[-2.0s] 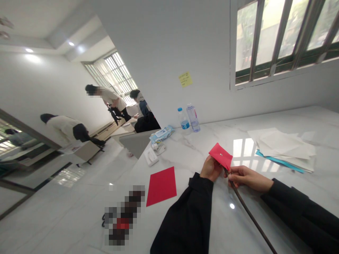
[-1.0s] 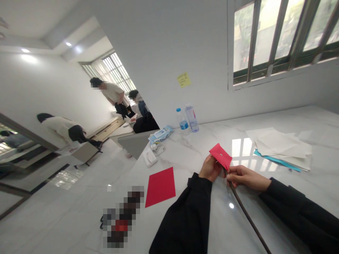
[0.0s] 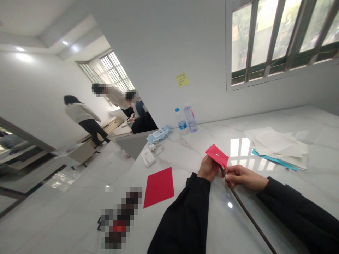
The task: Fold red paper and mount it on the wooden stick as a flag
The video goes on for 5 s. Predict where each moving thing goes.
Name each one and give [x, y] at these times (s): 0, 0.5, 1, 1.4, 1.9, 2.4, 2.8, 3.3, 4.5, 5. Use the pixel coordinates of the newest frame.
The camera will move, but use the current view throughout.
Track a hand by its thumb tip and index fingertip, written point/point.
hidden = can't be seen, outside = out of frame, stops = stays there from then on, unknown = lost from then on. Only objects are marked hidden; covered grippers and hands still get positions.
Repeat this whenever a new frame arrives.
folded red paper: [217, 156] [218, 153] [222, 156] [229, 156] [232, 154] [224, 156] [224, 158] [228, 160] [225, 157] [223, 157]
wooden stick: [246, 211] [240, 208] [228, 202] [223, 200] [233, 219] stops
small metal pin: [217, 155] [218, 152] [222, 155] [227, 154] [232, 153] [224, 155] [224, 158] hidden hidden hidden
left hand: [215, 151]/[218, 156] [218, 150]/[219, 155] [225, 152]/[224, 154] [229, 154]/[225, 155] [225, 154]/[219, 146] [218, 151]/[215, 148] [219, 152]/[212, 148] [225, 160]/[222, 156] [230, 164]/[223, 155] [229, 163]/[221, 155]
right hand: [225, 178]/[226, 180] [224, 175]/[224, 177] [231, 153]/[235, 158] [229, 156]/[229, 158] [242, 146]/[240, 146] [231, 157]/[228, 155] [232, 160]/[233, 160] [240, 163]/[236, 161] [231, 164]/[229, 162] [231, 165]/[228, 162]

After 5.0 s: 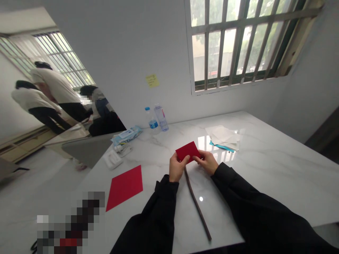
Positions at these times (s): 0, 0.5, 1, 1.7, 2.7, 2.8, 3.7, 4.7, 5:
folded red paper: [188, 152] [188, 157] [188, 157] [188, 157] [187, 155] [187, 154] [186, 155] [193, 158] [190, 157]
right hand: [193, 157]/[192, 156] [193, 161]/[191, 158] [193, 161]/[191, 159] [192, 162]/[190, 159] [192, 160]/[189, 158] [191, 160]/[188, 158] [191, 159]/[190, 159] [194, 158]/[191, 154] [200, 147]/[194, 152]

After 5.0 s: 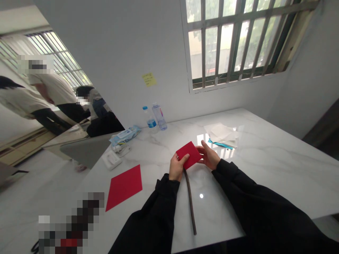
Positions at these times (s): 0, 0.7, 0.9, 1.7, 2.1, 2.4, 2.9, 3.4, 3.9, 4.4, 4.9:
folded red paper: [188, 155] [191, 151] [190, 152] [190, 153] [190, 154] [196, 145] [193, 142] [191, 146] [191, 149] stops
wooden stick: [191, 201] [187, 194] stops
black smartphone: [72, 235] [72, 235] [72, 235] [72, 229] [72, 223] [72, 218] [72, 208] hidden hidden hidden hidden
black-handled scissors: hidden [50, 238] [62, 220] [82, 188] stops
left hand: [189, 153]/[185, 150] [62, 236]/[67, 230] unknown
right hand: [197, 144]/[192, 150] [196, 150]/[195, 150] [195, 151]/[194, 150] [195, 151]/[194, 151] [195, 152]/[193, 150] [199, 145]/[200, 143] [196, 147]/[197, 141] [193, 149]/[192, 145] [193, 153]/[192, 145] [195, 153]/[193, 148] [198, 149]/[191, 145]

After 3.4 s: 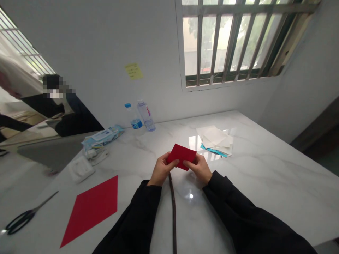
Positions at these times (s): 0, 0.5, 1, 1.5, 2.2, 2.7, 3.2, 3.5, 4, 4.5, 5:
folded red paper: [182, 156] [181, 159] [184, 161] [183, 160] [184, 161] [186, 159] [187, 158] [183, 157] [182, 157] [174, 156] [177, 156]
left hand: [180, 160]/[179, 154] [178, 165]/[178, 147] [180, 166]/[179, 148] [181, 163]/[176, 147] [176, 157]/[179, 148] [172, 154]/[174, 148] [176, 158]/[175, 147] [173, 157]/[166, 143] [172, 153]/[172, 149] [165, 151]/[163, 150] [167, 151]/[166, 152]
right hand: [183, 161]/[182, 154] [184, 164]/[183, 154] [186, 165]/[184, 159] [189, 161]/[181, 155] [188, 157]/[186, 154] [190, 154]/[189, 152] [190, 154]/[189, 151] [193, 150]/[189, 151] [193, 150]/[189, 152] [187, 156]/[188, 160] [191, 152]/[192, 156]

